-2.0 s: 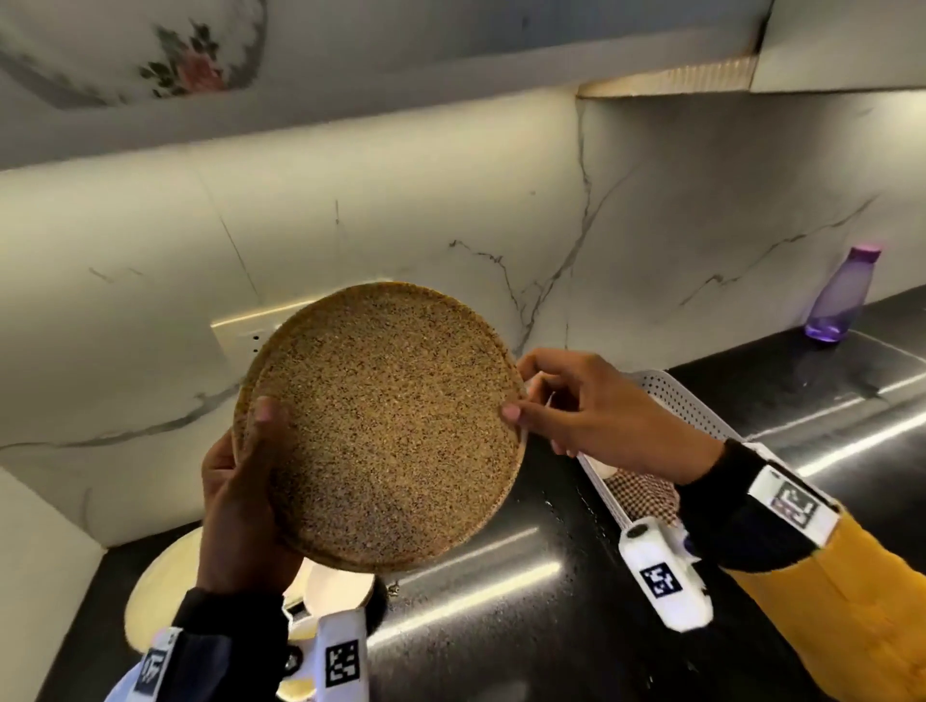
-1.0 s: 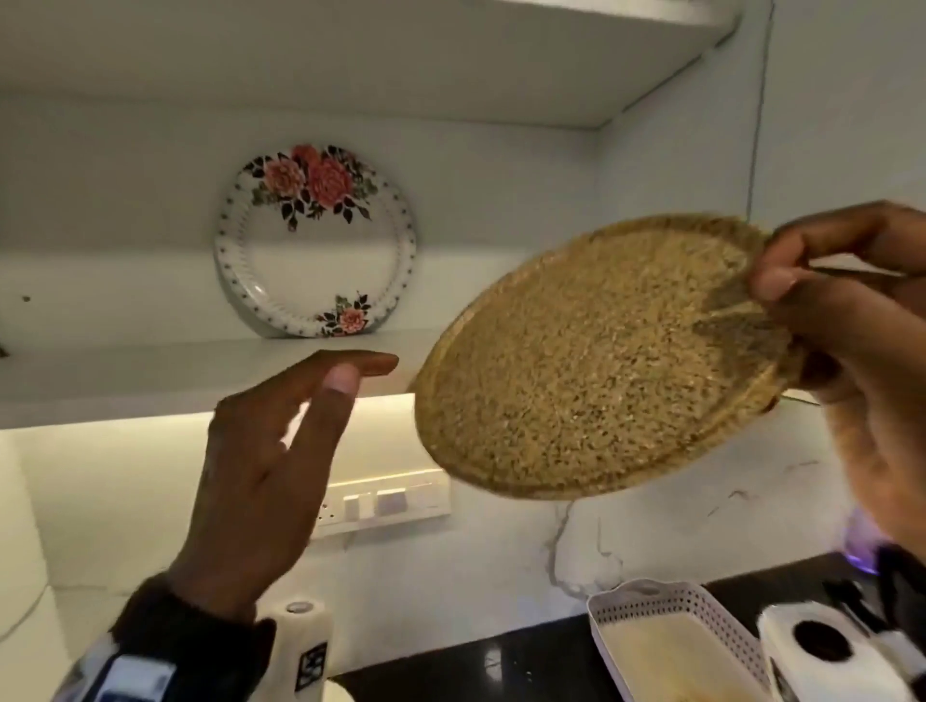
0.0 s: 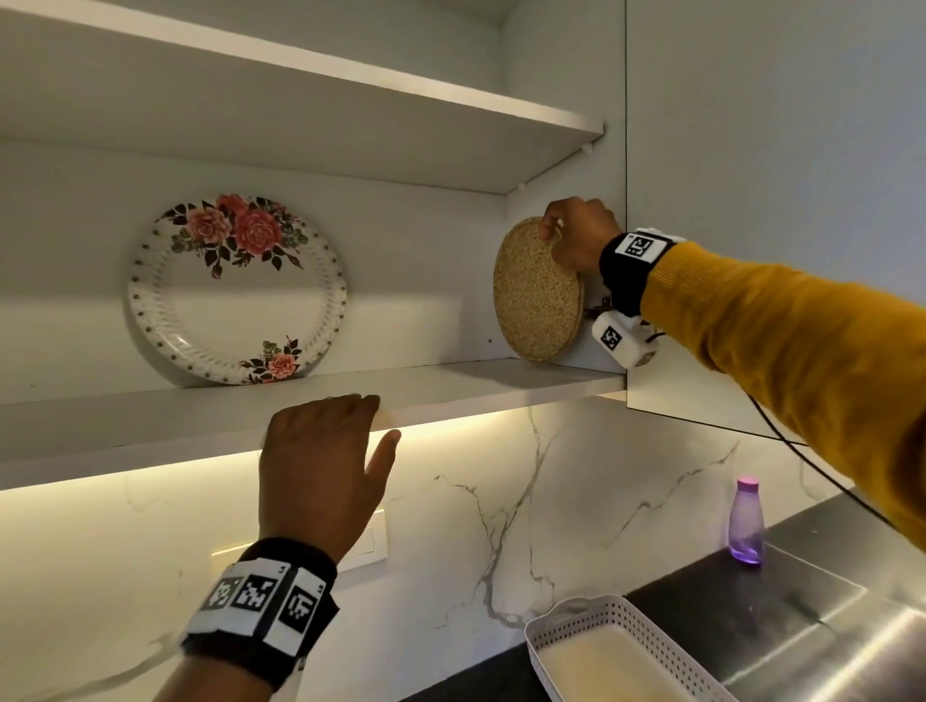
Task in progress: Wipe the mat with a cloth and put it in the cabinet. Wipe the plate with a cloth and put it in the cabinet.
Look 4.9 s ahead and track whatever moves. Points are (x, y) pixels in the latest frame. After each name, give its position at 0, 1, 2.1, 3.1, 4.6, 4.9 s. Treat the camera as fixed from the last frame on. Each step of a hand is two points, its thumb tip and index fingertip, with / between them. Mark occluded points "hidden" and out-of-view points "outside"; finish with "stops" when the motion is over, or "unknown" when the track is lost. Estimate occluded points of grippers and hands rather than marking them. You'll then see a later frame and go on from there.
brown checkered cloth: outside outside outside outside (613, 687) outside
left hand: (387, 439)/(367, 410) (382, 442)/(366, 414) (378, 432)/(365, 414) (387, 443)/(364, 412) outside outside/(535, 661)
right hand: (567, 247)/(546, 242) (546, 301)/(534, 235) (555, 317)/(530, 263) (410, 407)/(403, 344) (615, 697)/(604, 683) outside

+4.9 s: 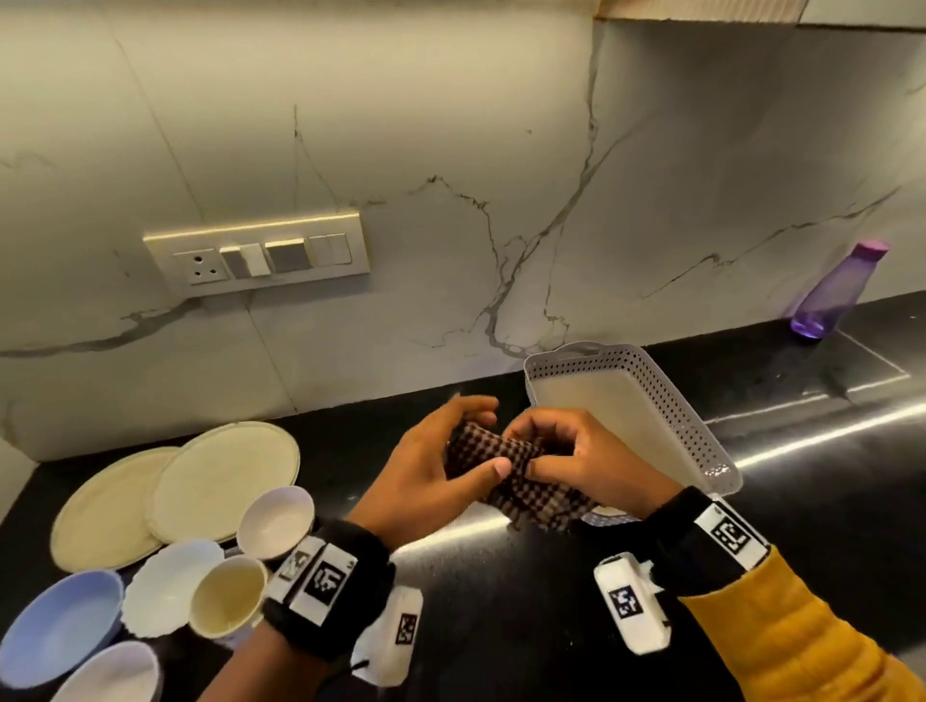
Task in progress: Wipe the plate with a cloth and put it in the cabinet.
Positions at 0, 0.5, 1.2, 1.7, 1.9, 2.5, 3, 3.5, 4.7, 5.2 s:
brown checkered cloth: (518, 481) (311, 522) (292, 539) (334, 558) (339, 553) (363, 532) (382, 525) (413, 503) (441, 601) (394, 575)
cream round plate: (223, 481) (223, 481) (223, 481) (223, 481) (223, 481) (223, 481) (190, 468) (152, 461) (435, 619) (429, 620)
left hand: (504, 465)/(500, 404) (317, 462)/(322, 463) (208, 545)/(216, 521) (230, 556)/(209, 534) (191, 514)/(169, 507) (164, 509)/(117, 511) (130, 494)/(121, 498) (85, 486)/(107, 483) (358, 635)/(368, 637) (350, 641)/(361, 641)
right hand: (524, 461)/(512, 448) (358, 527)/(350, 489) (325, 495)/(301, 496) (350, 529)/(339, 524) (358, 524)/(346, 521) (377, 510)/(364, 501) (400, 504)/(386, 498) (438, 481)/(428, 473) (456, 659)/(427, 605) (413, 607)/(388, 565)

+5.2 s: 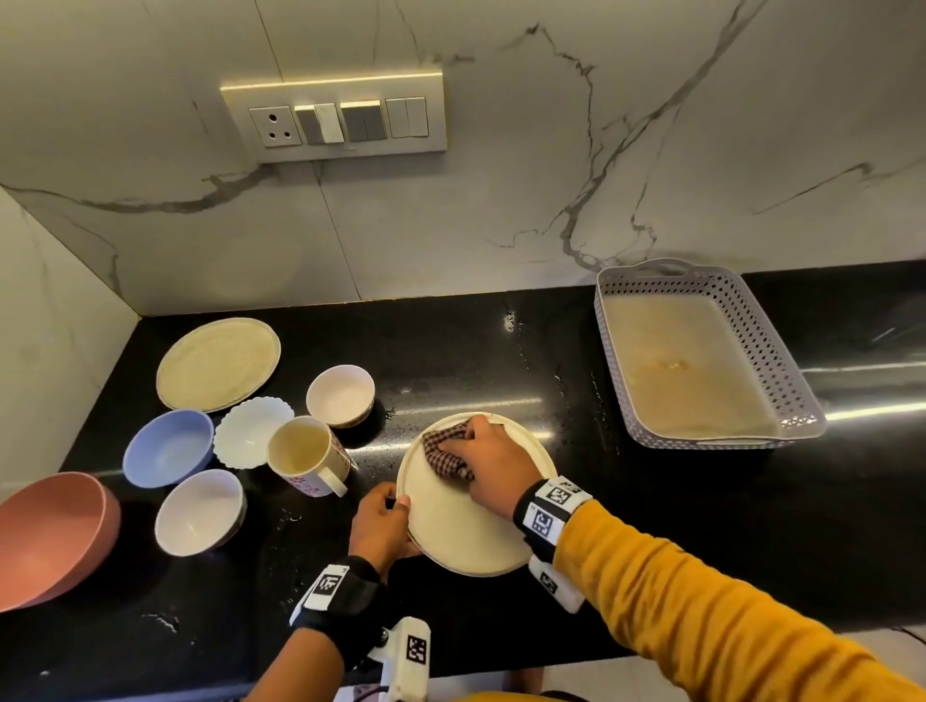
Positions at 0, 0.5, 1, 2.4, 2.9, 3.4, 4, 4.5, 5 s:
brown checkered cloth: (446, 452) (447, 530) (420, 465) (400, 351) (375, 357) (440, 310) (415, 301) (475, 286) (391, 388)
cream round plate: (475, 494) (469, 490) (463, 484) (445, 428) (431, 408) (419, 401) (417, 392) (400, 360) (400, 342)
left hand: (401, 499)/(411, 501) (397, 490)/(411, 495) (390, 475)/(405, 486) (329, 352)/(384, 374) (291, 326)/(386, 336) (363, 311)/(375, 373) (341, 302)/(374, 363) (307, 285)/(322, 351) (294, 281)/(345, 331)
right hand: (459, 482)/(440, 444) (461, 564)/(447, 535) (428, 484)/(418, 451) (398, 391)/(400, 321) (376, 407)/(351, 340) (438, 339)/(447, 277) (421, 342)/(416, 259) (476, 335)/(480, 259) (431, 428)/(379, 362)

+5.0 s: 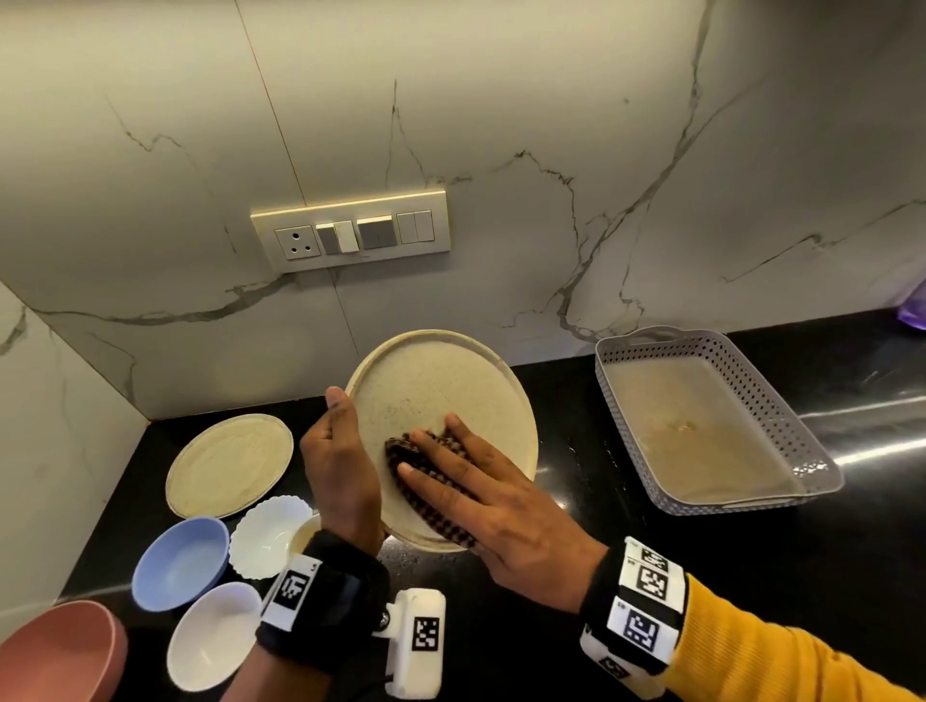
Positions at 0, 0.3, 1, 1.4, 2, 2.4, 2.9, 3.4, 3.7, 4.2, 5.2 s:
brown checkered cloth: (427, 482) (446, 405) (430, 453) (511, 424) (415, 429) (494, 374) (491, 478) (542, 426) (562, 338) (444, 366) (395, 398)
cream round plate: (440, 439) (474, 459) (481, 447) (442, 440) (479, 449) (465, 444) (410, 442) (457, 427) (491, 414) (462, 413) (425, 392)
left hand: (332, 386)/(382, 430) (391, 380)/(419, 436) (373, 372)/(430, 418) (350, 375)/(379, 427) (356, 367)/(435, 395) (377, 371)/(394, 432) (313, 398)/(347, 416) (388, 407)/(394, 410) (439, 405)/(460, 416) (360, 359)/(435, 377) (308, 345)/(377, 347)
right hand: (468, 519)/(415, 458) (486, 435)/(440, 367) (464, 484)/(415, 416) (544, 456)/(512, 389) (459, 467)/(401, 409) (516, 403)/(487, 343) (509, 521)/(465, 456) (539, 432)/(515, 410) (532, 357)/(536, 314) (419, 378)/(423, 313) (372, 443)/(354, 366)

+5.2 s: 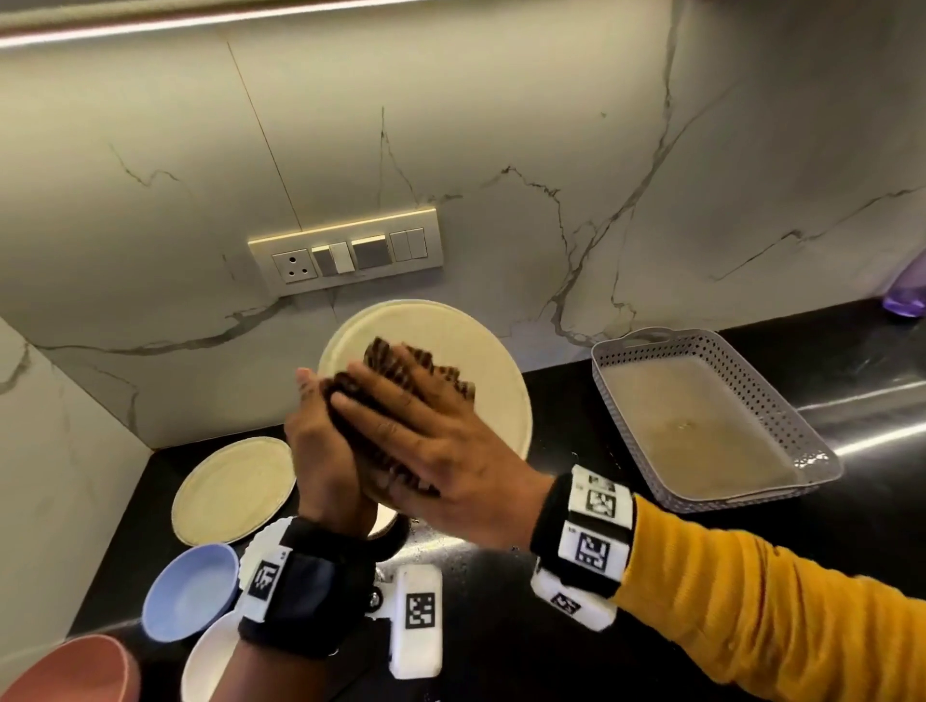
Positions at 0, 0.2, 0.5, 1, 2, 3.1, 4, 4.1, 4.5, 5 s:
brown checkered cloth: (398, 412) (421, 465) (468, 348) (404, 444) (419, 370) (476, 341) (513, 307) (509, 314) (554, 312) (521, 328)
cream round plate: (427, 405) (384, 400) (425, 418) (413, 387) (452, 484) (444, 394) (451, 354) (446, 360) (436, 376) (428, 375)
left hand: (311, 366)/(377, 364) (261, 375)/(326, 370) (320, 367)/(374, 402) (295, 368)/(364, 370) (383, 378)/(419, 427) (403, 344)/(383, 344) (378, 322)/(374, 326) (370, 331)/(370, 334) (347, 356)/(351, 358) (340, 352)/(342, 354)
right hand: (378, 458)/(357, 383) (416, 512)/(388, 449) (459, 380)/(462, 319) (393, 492)/(369, 424) (395, 408)/(389, 339) (433, 366)/(449, 303) (466, 324)/(484, 252) (473, 331)/(487, 258) (540, 285)/(546, 248) (495, 329)/(504, 280)

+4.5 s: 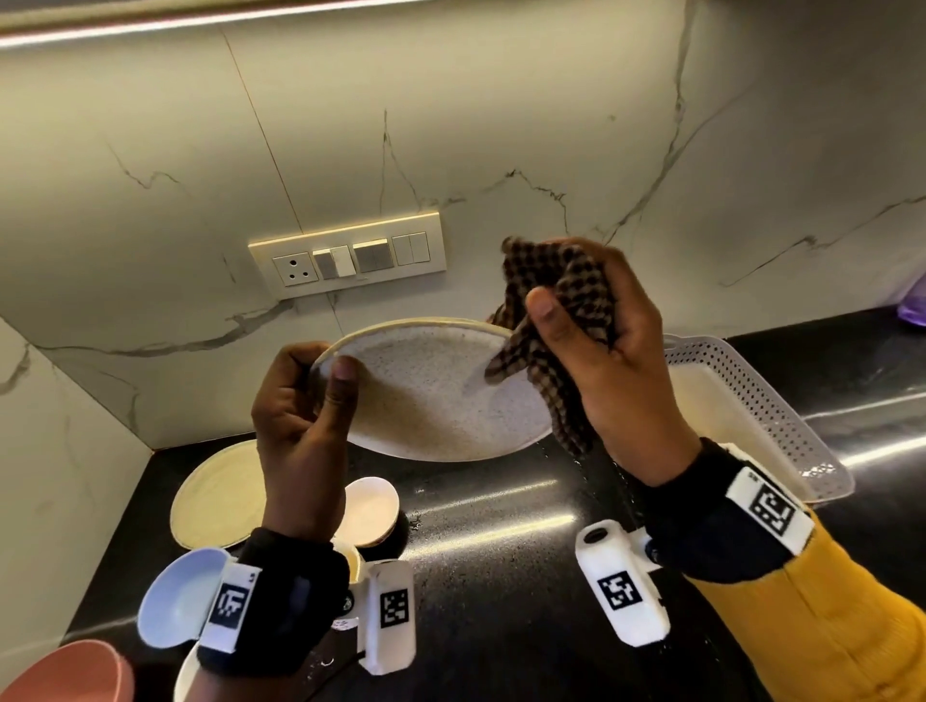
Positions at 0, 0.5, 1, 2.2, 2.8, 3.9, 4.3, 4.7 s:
brown checkered cloth: (557, 326) (523, 342) (530, 343) (507, 351) (535, 350) (573, 344) (508, 381) (451, 494)
cream round plate: (434, 389) (427, 388) (422, 391) (474, 412) (482, 413) (435, 364) (428, 368) (420, 389)
left hand: (343, 369)/(347, 369) (335, 364)/(338, 365) (310, 370)/(329, 382) (450, 349)/(434, 373) (443, 359)/(429, 365) (318, 338)/(344, 346) (348, 363)/(399, 392) (339, 365)/(385, 362)
right hand: (543, 298)/(550, 259) (495, 343)/(506, 292) (495, 354)/(518, 299) (473, 372)/(488, 304) (494, 363)/(508, 313) (525, 362)/(551, 299) (508, 394)/(509, 336) (472, 523)/(424, 453)

